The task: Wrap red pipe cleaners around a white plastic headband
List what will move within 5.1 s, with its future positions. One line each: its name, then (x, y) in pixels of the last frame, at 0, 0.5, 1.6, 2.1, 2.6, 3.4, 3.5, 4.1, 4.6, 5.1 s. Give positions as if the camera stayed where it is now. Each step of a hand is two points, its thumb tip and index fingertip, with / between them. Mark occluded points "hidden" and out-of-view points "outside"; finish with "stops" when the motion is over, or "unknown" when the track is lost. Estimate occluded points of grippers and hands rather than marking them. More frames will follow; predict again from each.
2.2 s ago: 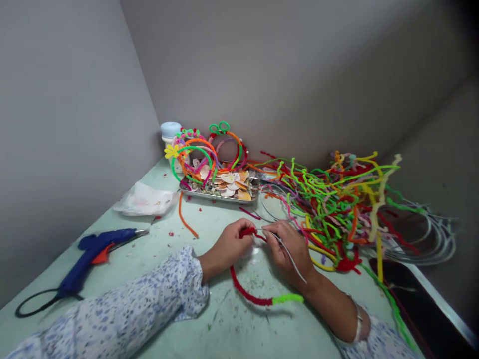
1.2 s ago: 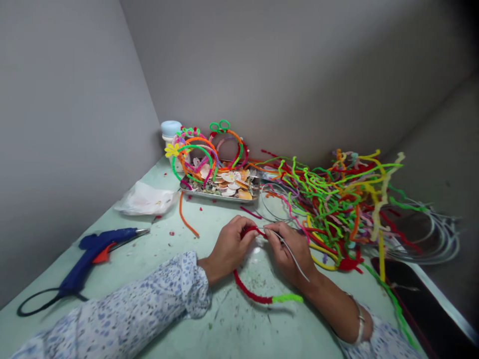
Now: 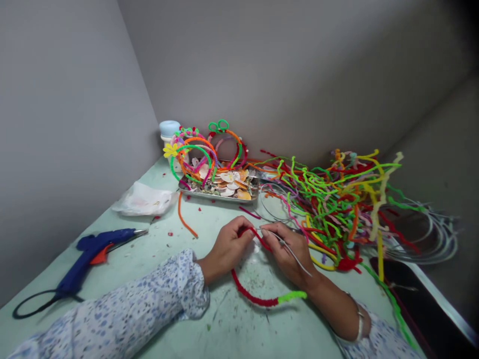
white headband partly wrapped in red and green: (235, 278) (233, 275) (230, 269) (237, 262) (237, 269) (230, 272) (231, 273) (236, 262) (238, 255) (238, 256)
red pipe cleaner: (257, 234) (263, 212) (259, 204) (264, 199) (263, 198) (272, 206) (274, 205) (270, 197) (270, 191) (272, 202)
left hand: (254, 232)/(254, 235) (256, 227)/(251, 234) (254, 230)/(248, 234) (255, 225)/(254, 224) (255, 228)/(258, 223) (258, 229)/(261, 226) (258, 230)/(262, 227) (258, 219)/(263, 215) (256, 214)/(260, 212) (255, 213)/(260, 213)
right hand: (266, 232)/(260, 230) (266, 234)/(260, 230) (265, 238)/(257, 234) (270, 228)/(267, 227) (268, 228)/(266, 227) (265, 234)/(263, 232) (266, 234)/(264, 232) (267, 222)/(264, 222) (266, 218)/(263, 217) (265, 218)/(261, 216)

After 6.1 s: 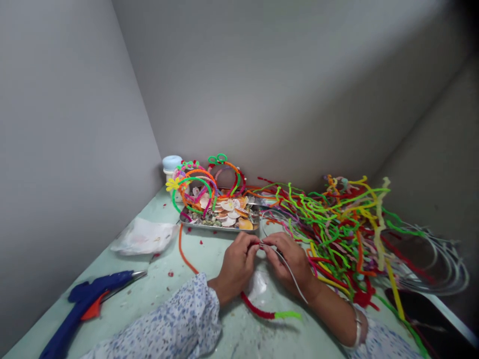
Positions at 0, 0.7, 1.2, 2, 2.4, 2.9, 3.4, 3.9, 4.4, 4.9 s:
white headband partly wrapped in red and green: (244, 297) (243, 296) (240, 289) (243, 282) (241, 281) (241, 281) (240, 280) (239, 288) stops
red pipe cleaner: (261, 245) (261, 247) (262, 248) (265, 254) (264, 256) (266, 244) (270, 246) (274, 249) (261, 224) (251, 216)
left hand: (257, 244)/(263, 246) (258, 244)/(262, 248) (258, 242)/(261, 251) (261, 244)/(257, 254) stops

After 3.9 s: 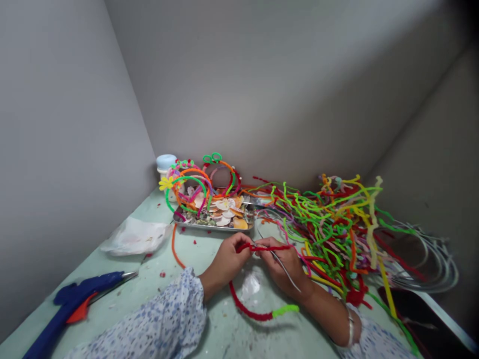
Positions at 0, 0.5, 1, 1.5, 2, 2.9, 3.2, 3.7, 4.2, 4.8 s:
red pipe cleaner: (268, 248) (255, 224) (245, 215) (245, 216) (246, 216) (249, 222) (246, 218) (251, 224) stops
left hand: (254, 250)/(253, 249) (253, 244)/(251, 248) (254, 244)/(250, 250) (255, 244)/(250, 250) (253, 242)/(245, 252) (254, 245)/(245, 253) (250, 241)/(246, 250) (251, 243)/(246, 253) (248, 239)/(249, 244) (252, 248)/(252, 245)
right hand: (263, 247)/(254, 247) (262, 247)/(256, 247) (262, 248)/(254, 246) (262, 249)/(255, 247) (261, 252)/(254, 247) (259, 256)/(251, 251) (260, 253)/(253, 249) (260, 256)/(251, 252) (264, 247)/(259, 244) (262, 249)/(257, 246)

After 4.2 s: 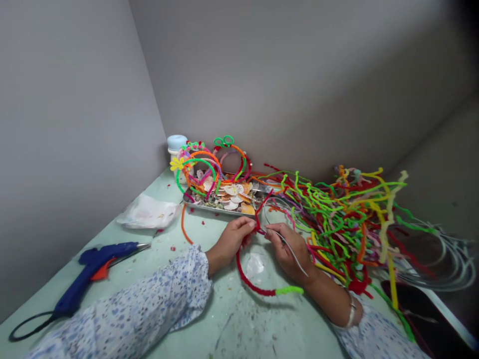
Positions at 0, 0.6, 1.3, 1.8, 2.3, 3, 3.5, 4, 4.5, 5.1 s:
white headband partly wrapped in red and green: (239, 264) (239, 274) (237, 276) (238, 278) (239, 278) (239, 280) (238, 278) (240, 276) stops
red pipe cleaner: (260, 207) (260, 206) (263, 215) (273, 226) (271, 218) (264, 232) (264, 237) (264, 238) (262, 243) (262, 245)
left hand: (256, 224)/(256, 229) (259, 232)/(259, 230) (260, 231)/(260, 230) (259, 231)/(262, 232) (260, 231)/(259, 230) (260, 232)/(263, 235) (259, 231)/(261, 235) (259, 231)/(262, 235) (260, 231)/(260, 238) (260, 229)/(256, 240)

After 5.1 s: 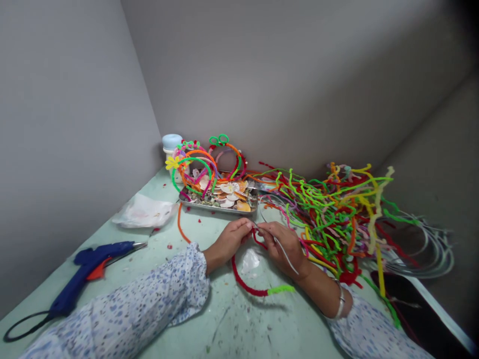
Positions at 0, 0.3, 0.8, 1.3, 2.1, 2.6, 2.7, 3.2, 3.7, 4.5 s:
red pipe cleaner: (257, 240) (265, 253) (272, 252) (276, 245) (267, 234) (268, 234) (267, 233) (268, 231) (268, 230) (258, 207)
left hand: (255, 225)/(251, 235) (258, 224)/(252, 235) (256, 235)/(258, 230) (254, 231)/(255, 228) (256, 230)/(254, 230) (257, 229)/(254, 230) (256, 229)/(255, 230) (255, 229)/(251, 233) stops

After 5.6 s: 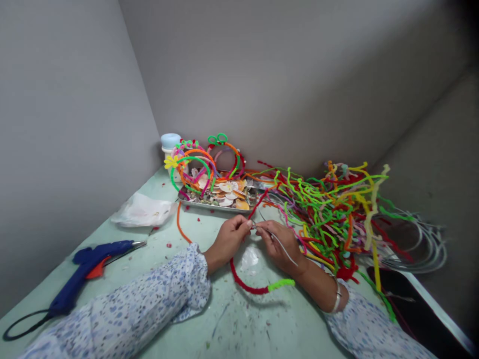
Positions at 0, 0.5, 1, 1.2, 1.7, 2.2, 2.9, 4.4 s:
red pipe cleaner: (257, 204) (260, 202) (261, 202) (261, 202) (262, 202) (260, 202) (265, 206) (276, 217)
left hand: (252, 222)/(248, 232) (253, 227)/(252, 225) (254, 227)/(253, 225) (255, 227)/(254, 224) (255, 226)/(254, 224) (255, 226)/(254, 223) (255, 226)/(257, 224) (253, 226)/(255, 227)

